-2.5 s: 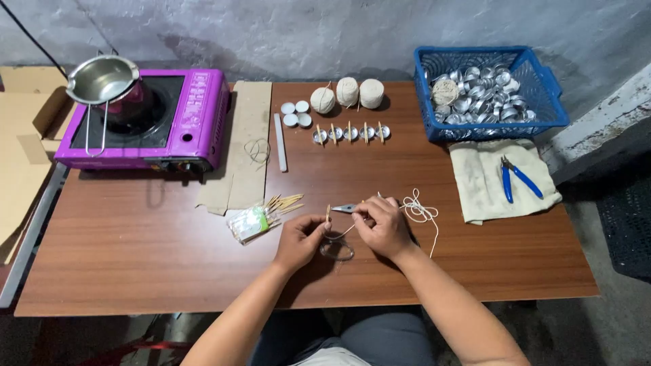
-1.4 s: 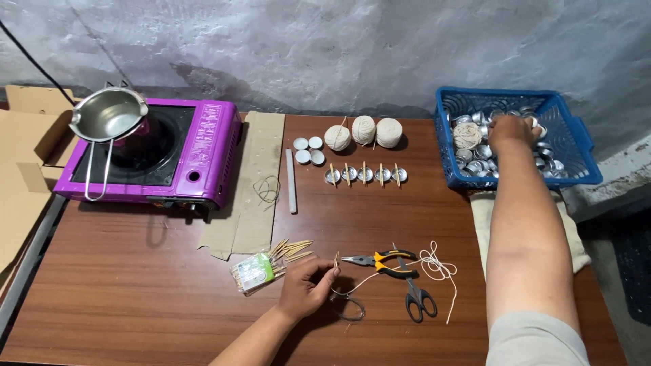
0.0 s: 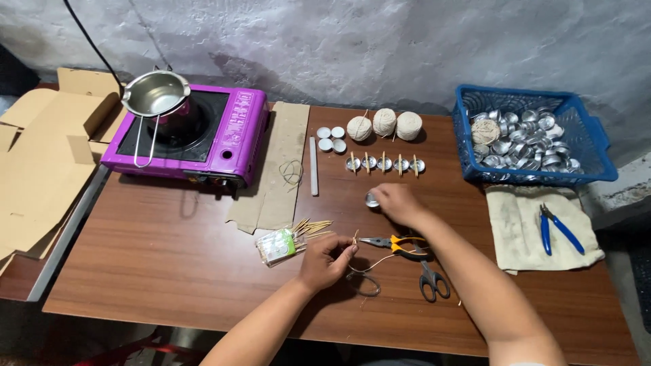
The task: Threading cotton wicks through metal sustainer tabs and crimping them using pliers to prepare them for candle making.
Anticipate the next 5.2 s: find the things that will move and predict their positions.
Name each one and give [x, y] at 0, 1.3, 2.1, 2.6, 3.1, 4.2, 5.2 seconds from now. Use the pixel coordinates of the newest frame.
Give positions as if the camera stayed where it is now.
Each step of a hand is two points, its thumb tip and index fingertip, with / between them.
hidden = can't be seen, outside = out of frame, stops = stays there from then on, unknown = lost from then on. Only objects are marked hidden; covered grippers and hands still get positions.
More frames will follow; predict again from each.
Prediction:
small aluminium tealight cup: [372, 199] [354, 183] stops
toothpick wick holder with short wick: [355, 239] [340, 226] [357, 187] stops
coil of thin metal wire: [363, 284] [363, 284] [363, 284] [363, 284] [363, 284] [363, 272] [365, 251]
length of white cotton wick string: [412, 252] [412, 252] [412, 252] [412, 252] [412, 252] [451, 243] [454, 248]
left hand: [356, 246]/[357, 243] [348, 230]/[346, 227] [354, 240]/[350, 223] [360, 249]/[358, 233] [354, 247]/[352, 237] [360, 266]/[360, 250] [352, 244]/[350, 250]
right hand: [373, 194]/[373, 198] [356, 259]/[351, 250] [357, 199]/[359, 208] [356, 196]/[360, 204] [366, 200]/[368, 200] [372, 267]/[370, 268] [373, 244]/[370, 243]

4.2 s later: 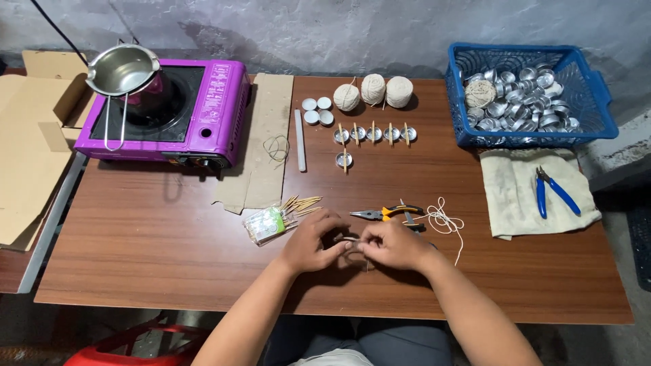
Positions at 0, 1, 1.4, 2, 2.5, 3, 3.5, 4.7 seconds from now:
coil of thin metal wire: [353, 251] [355, 230] [352, 231] [348, 232] [344, 227] [344, 225] [345, 224] [350, 245]
left hand: [349, 245]/[349, 229] [342, 223]/[340, 229] [349, 234]/[346, 235] [337, 224]/[343, 222] [334, 217]/[340, 217] [341, 214]/[344, 215] [341, 216]/[342, 214] [350, 231]/[350, 240]
right hand: [363, 245]/[362, 247] [363, 223]/[361, 221] [360, 221]/[355, 217] [363, 226]/[354, 214] [384, 208]/[384, 192] [357, 237]/[348, 226] [352, 237]/[353, 233] [389, 201]/[379, 199]

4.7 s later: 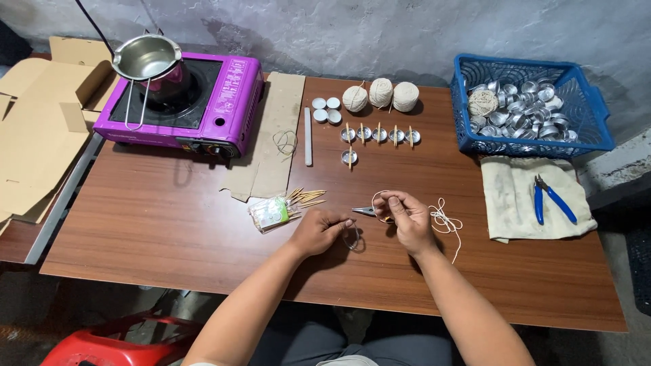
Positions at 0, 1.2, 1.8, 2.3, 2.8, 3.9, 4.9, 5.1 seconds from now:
coil of thin metal wire: [351, 236] [359, 240] [359, 240] [360, 241] [359, 239] [352, 236] [349, 240] [335, 254]
left hand: [352, 223]/[351, 232] [352, 230]/[354, 222] [353, 229]/[354, 222] [354, 231]/[355, 223] [353, 229]/[354, 221] [309, 200]/[310, 198] [354, 198]/[356, 184] [353, 196]/[354, 187]
right hand: [391, 197]/[381, 195] [382, 202]/[380, 197] [383, 202]/[380, 198] [385, 201]/[383, 196] [383, 201]/[380, 196] [377, 208]/[375, 205] [375, 214]/[372, 209] [376, 215]/[374, 199]

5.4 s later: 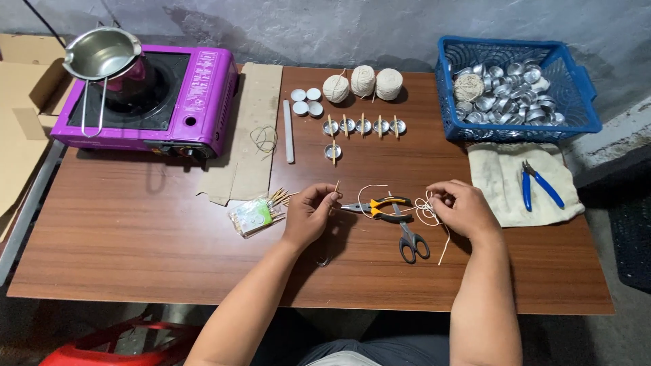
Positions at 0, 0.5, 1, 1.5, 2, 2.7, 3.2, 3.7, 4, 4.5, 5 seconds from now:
pair of wooden toothpicks: [336, 189] [337, 190] [341, 192] [352, 203] [354, 207] stops
left hand: [336, 193]/[338, 188] [337, 194]/[340, 190] [339, 196]/[342, 190] [349, 210]/[354, 201] [351, 212]/[357, 207] [356, 219]/[360, 215] [355, 216]/[358, 212] stops
right hand: [431, 201]/[427, 189] [368, 218]/[368, 208] [367, 211]/[368, 211] [403, 198]/[404, 192] [366, 206]/[362, 200] [364, 206]/[361, 204] [363, 213]/[357, 202] [356, 213]/[356, 205] [359, 210]/[357, 209] [361, 206]/[358, 199] [372, 199]/[365, 196]

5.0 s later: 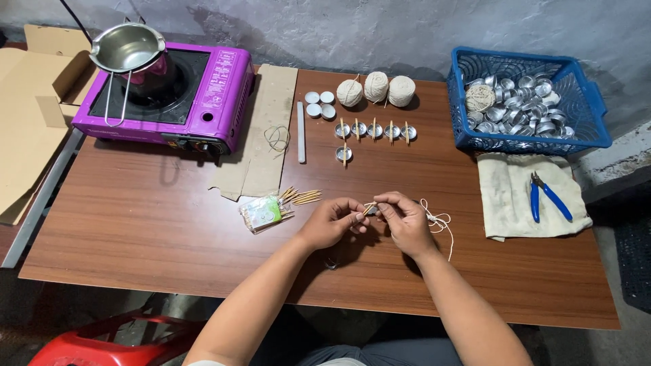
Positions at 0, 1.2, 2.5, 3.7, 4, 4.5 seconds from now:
right hand: [382, 202]/[375, 198] [370, 214]/[361, 210] [365, 211]/[364, 209] [365, 213]/[365, 214] stops

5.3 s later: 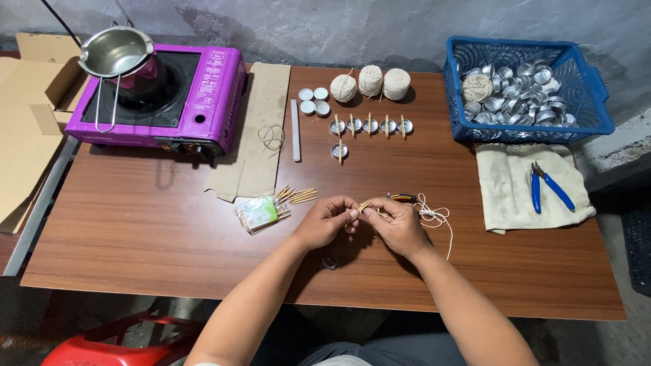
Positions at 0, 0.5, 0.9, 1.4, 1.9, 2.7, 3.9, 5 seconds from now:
coil of thin metal wire: [330, 260] [330, 260] [330, 260] [330, 260] [332, 261] [376, 242] [369, 253] [367, 242]
pair of wooden toothpicks: [362, 206] [364, 208] [362, 206] [353, 197] [351, 196] [359, 208] [367, 221] [365, 217]
left hand: [357, 212]/[359, 214] [358, 214]/[360, 215] [356, 211]/[358, 213] [350, 204]/[352, 204] [348, 202]/[351, 203] [355, 212]/[356, 213] [364, 224]/[363, 225] [362, 223]/[362, 224]
right hand: [365, 211]/[361, 207] [367, 212]/[361, 209] [366, 210]/[362, 206] [384, 239]/[377, 235] [380, 237]/[384, 236] [399, 195]/[399, 196] [372, 210]/[366, 208] [371, 221]/[368, 213]

